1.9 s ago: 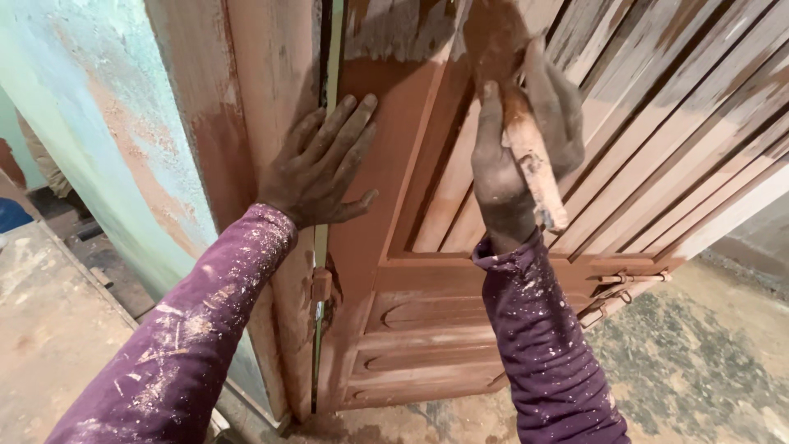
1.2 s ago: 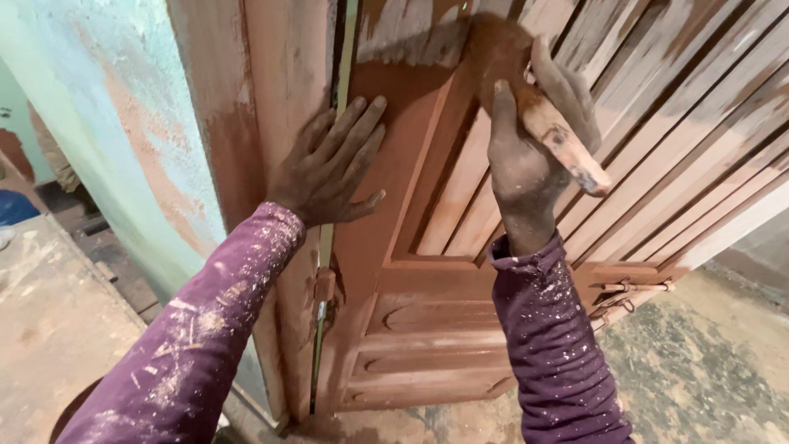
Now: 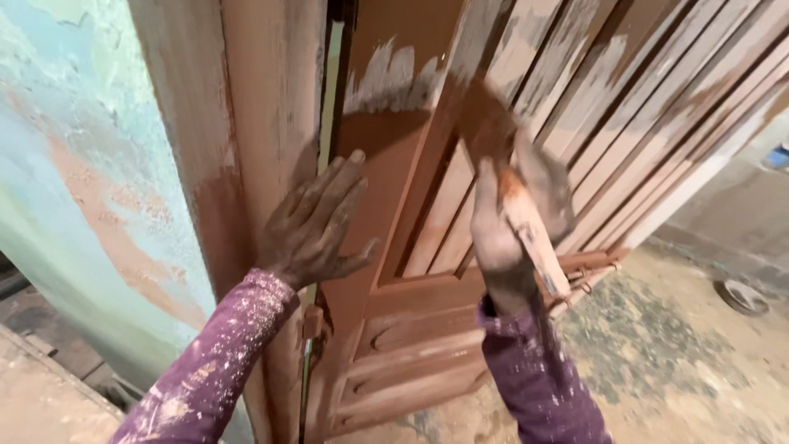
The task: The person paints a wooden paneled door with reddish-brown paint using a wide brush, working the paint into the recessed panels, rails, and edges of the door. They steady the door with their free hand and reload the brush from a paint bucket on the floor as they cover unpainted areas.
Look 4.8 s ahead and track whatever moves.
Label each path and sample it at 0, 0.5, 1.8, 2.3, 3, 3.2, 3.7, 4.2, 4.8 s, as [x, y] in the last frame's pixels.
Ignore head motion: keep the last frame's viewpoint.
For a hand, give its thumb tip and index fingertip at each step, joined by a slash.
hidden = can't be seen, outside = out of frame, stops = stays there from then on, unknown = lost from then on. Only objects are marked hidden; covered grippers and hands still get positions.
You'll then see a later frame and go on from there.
wide paintbrush with wooden handle: [509, 185] [490, 178] [494, 166] [427, 292] [447, 259] [474, 155] [453, 170] [484, 145] [446, 135]
left hand: [374, 239]/[361, 175] [379, 247]/[373, 193] [365, 242]/[357, 203] [374, 252]/[362, 211] [372, 248]/[360, 212] [371, 247]/[360, 211] [372, 248]/[360, 210] [373, 250]/[362, 215] [377, 253]/[366, 220]
right hand: [481, 167]/[508, 142] [467, 177]/[485, 160] [470, 174]/[469, 157] [423, 291]/[417, 275] [436, 267]/[423, 236] [475, 171]/[441, 132] [440, 163]/[437, 150] [465, 149]/[461, 122] [437, 118]/[426, 109]

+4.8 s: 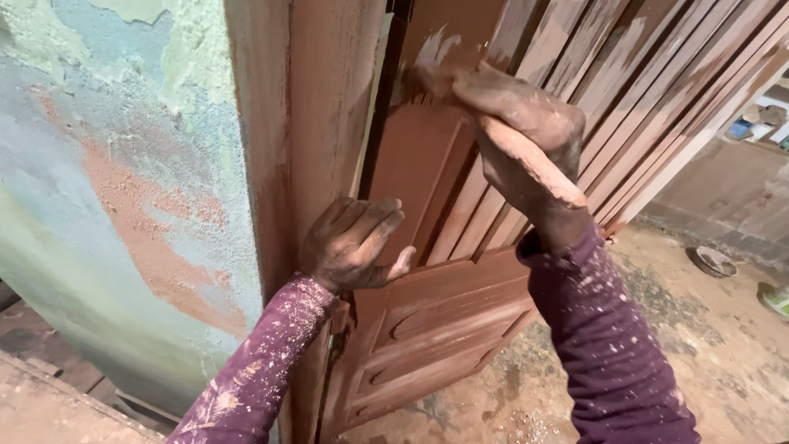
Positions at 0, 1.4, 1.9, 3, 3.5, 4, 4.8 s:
wide paintbrush with wooden handle: [487, 123] [415, 290] [474, 139] [489, 156] [383, 352] [510, 146] [433, 237]
left hand: [408, 245]/[396, 213] [391, 249]/[352, 195] [372, 235]/[344, 189] [371, 228]/[336, 187] [368, 219]/[337, 187] [366, 217]/[334, 189] [358, 211]/[339, 188]
right hand: [477, 107]/[466, 98] [412, 305]/[401, 281] [467, 136]/[460, 121] [483, 147]/[478, 134] [377, 343]/[374, 337] [498, 140]/[500, 130] [425, 245]/[421, 221]

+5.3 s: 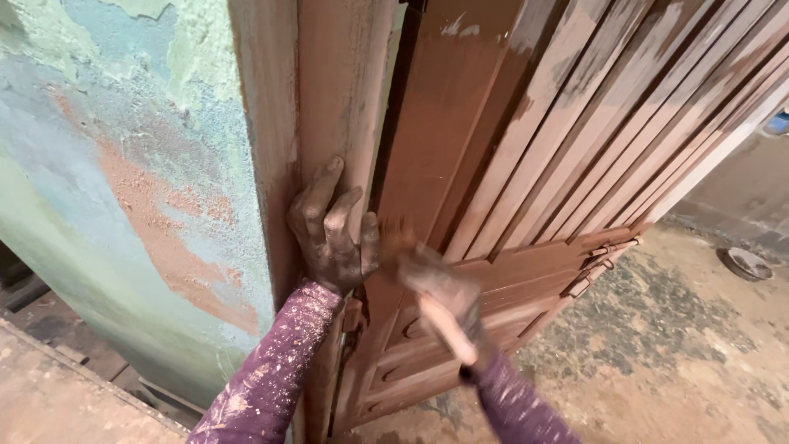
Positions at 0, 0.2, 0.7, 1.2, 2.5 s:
wide paintbrush with wooden handle: [422, 294] [387, 347] [526, 119] [389, 372] [428, 338]
left hand: [368, 209]/[356, 189] [366, 208]/[355, 188] [367, 209]/[355, 189] [362, 207]/[346, 192] [439, 344]/[424, 345]
right hand: [413, 299]/[404, 285] [394, 338]/[386, 328] [494, 157]/[498, 123] [397, 358]/[397, 340] [464, 369]/[452, 357]

